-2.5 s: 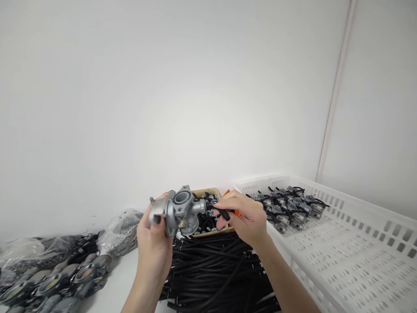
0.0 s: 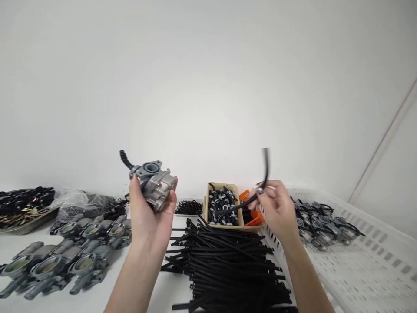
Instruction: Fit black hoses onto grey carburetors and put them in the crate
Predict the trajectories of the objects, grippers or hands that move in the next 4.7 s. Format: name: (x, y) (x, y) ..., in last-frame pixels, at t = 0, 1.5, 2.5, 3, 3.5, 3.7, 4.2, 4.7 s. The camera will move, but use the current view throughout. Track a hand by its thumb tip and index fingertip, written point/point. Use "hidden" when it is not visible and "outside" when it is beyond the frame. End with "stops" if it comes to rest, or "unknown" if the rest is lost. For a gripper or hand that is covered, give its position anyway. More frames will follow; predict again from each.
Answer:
grey metal carburetor: (154, 183) (193, 191) (194, 195) (201, 199) (203, 202) (204, 203) (203, 194) (234, 218)
long black rubber hose: (262, 186) (286, 223) (310, 261) (307, 254) (289, 289) (320, 287) (322, 220) (254, 188)
metal cap with black elbow: (126, 161) (187, 160) (195, 158) (206, 168) (209, 171) (210, 172) (197, 160) (246, 188)
left hand: (139, 175)/(156, 170) (198, 182)/(185, 174) (205, 191)/(185, 172) (218, 198)/(187, 177) unknown
right hand: (256, 192)/(256, 191) (233, 201)/(232, 197) (231, 215)/(236, 220) (234, 211)/(237, 214) (231, 222)/(238, 228) (234, 213)/(241, 223) (237, 205)/(236, 206) (249, 198)/(242, 198)

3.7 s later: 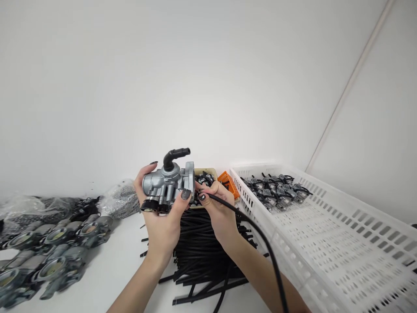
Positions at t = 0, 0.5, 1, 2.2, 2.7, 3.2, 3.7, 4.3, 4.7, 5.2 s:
grey metal carburetor: (168, 188) (171, 179) (203, 197) (162, 176) (165, 177) (190, 193) (209, 209) (183, 181) (173, 179) (177, 180)
long black rubber hose: (262, 237) (270, 187) (220, 168) (165, 157) (185, 197) (208, 172) (219, 180) (187, 184) (177, 180) (182, 178)
metal cap with black elbow: (172, 157) (161, 147) (213, 170) (173, 153) (178, 154) (206, 173) (201, 169) (196, 164) (186, 159) (190, 159)
left hand: (186, 186)/(157, 167) (173, 172)/(160, 161) (187, 174)/(204, 173) (139, 167)/(155, 161) (141, 167)/(158, 161) (174, 170)/(191, 172) (208, 194)/(210, 192) (169, 173)/(176, 168) (155, 175)/(165, 165) (159, 175)/(169, 166)
right hand: (198, 193)/(206, 201) (202, 185)/(203, 186) (215, 178)/(211, 179) (185, 203)/(176, 199) (188, 205)/(181, 194) (205, 187)/(198, 174) (218, 176)/(209, 174) (194, 195)/(191, 186) (194, 194)/(186, 196) (197, 191)/(198, 199)

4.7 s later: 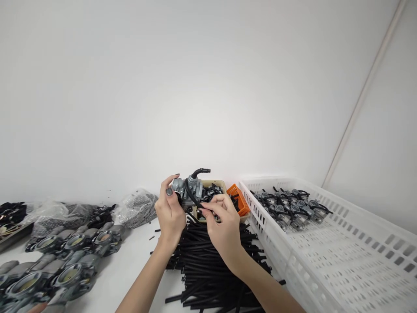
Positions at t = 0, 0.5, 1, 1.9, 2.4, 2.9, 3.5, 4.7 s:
grey metal carburetor: (186, 191) (190, 192) (195, 194) (205, 198) (195, 227) (274, 147) (290, 232) (293, 243)
long black rubber hose: (190, 192) (194, 190) (192, 193) (191, 189) (191, 210) (270, 140) hidden hidden
metal cap with black elbow: (199, 172) (202, 172) (202, 172) (202, 170) (213, 201) (265, 122) hidden hidden
right hand: (206, 207)/(198, 208) (208, 203)/(209, 212) (205, 201)/(209, 206) (200, 212)/(211, 179) (197, 241)/(209, 188) (271, 147)/(278, 134) (281, 233)/(282, 229) (210, 201)/(209, 197)

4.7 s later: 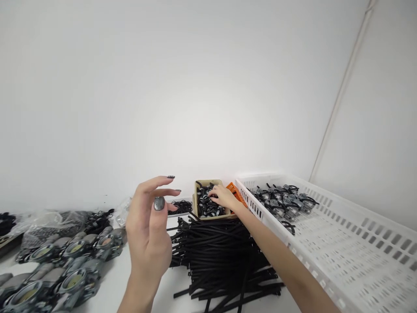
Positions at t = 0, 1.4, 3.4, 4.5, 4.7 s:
grey metal carburetor: hidden (71, 286) (185, 204) (191, 200) (192, 200)
metal cap with black elbow: hidden (234, 179) (218, 209) stops
left hand: (161, 193)/(171, 184) (74, 285)/(26, 272) (185, 211)/(160, 196) (187, 206)/(171, 192) (186, 206)/(172, 193)
right hand: (209, 200)/(209, 196) (234, 182)/(235, 177) (214, 214)/(222, 210) (216, 211)/(213, 208) (217, 211)/(213, 211)

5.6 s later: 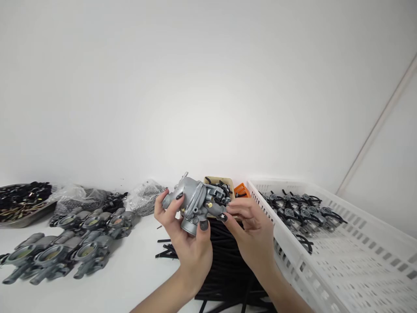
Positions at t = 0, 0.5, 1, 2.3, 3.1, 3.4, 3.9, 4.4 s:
metal cap with black elbow: (231, 216) (229, 216) (227, 219) (234, 209) (223, 213) (222, 214) (223, 208) (226, 213)
right hand: (222, 214)/(224, 210) (224, 218)/(223, 213) (222, 216)/(219, 209) (221, 201)/(225, 222) (219, 213)/(216, 213) (220, 215)/(217, 213) (218, 210)/(217, 205) (219, 212)/(218, 208)

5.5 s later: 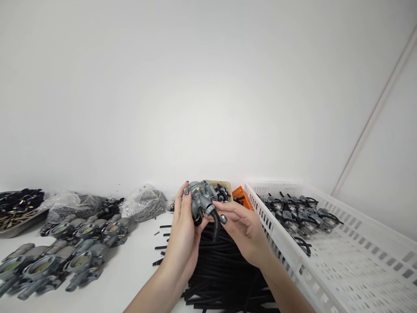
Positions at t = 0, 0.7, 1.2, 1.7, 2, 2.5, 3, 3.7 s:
grey metal carburetor: (201, 200) (214, 211) (218, 207) (221, 210) (229, 216) (224, 215) (218, 206) (199, 198)
metal cap with black elbow: (216, 221) (231, 230) (245, 195) (251, 192) (254, 190) (254, 195) (244, 185) (211, 164)
left hand: (188, 189)/(187, 183) (203, 193)/(212, 188) (228, 217)/(217, 182) (233, 219)/(221, 191) (242, 228)/(225, 195) (241, 229)/(224, 194) (219, 203)/(216, 186) (187, 182)/(201, 187)
right hand: (222, 220)/(211, 206) (226, 219)/(219, 214) (241, 193)/(233, 192) (247, 192)/(234, 189) (245, 193)/(239, 187) (240, 198)/(239, 184) (241, 194)/(236, 188) (243, 195)/(232, 189)

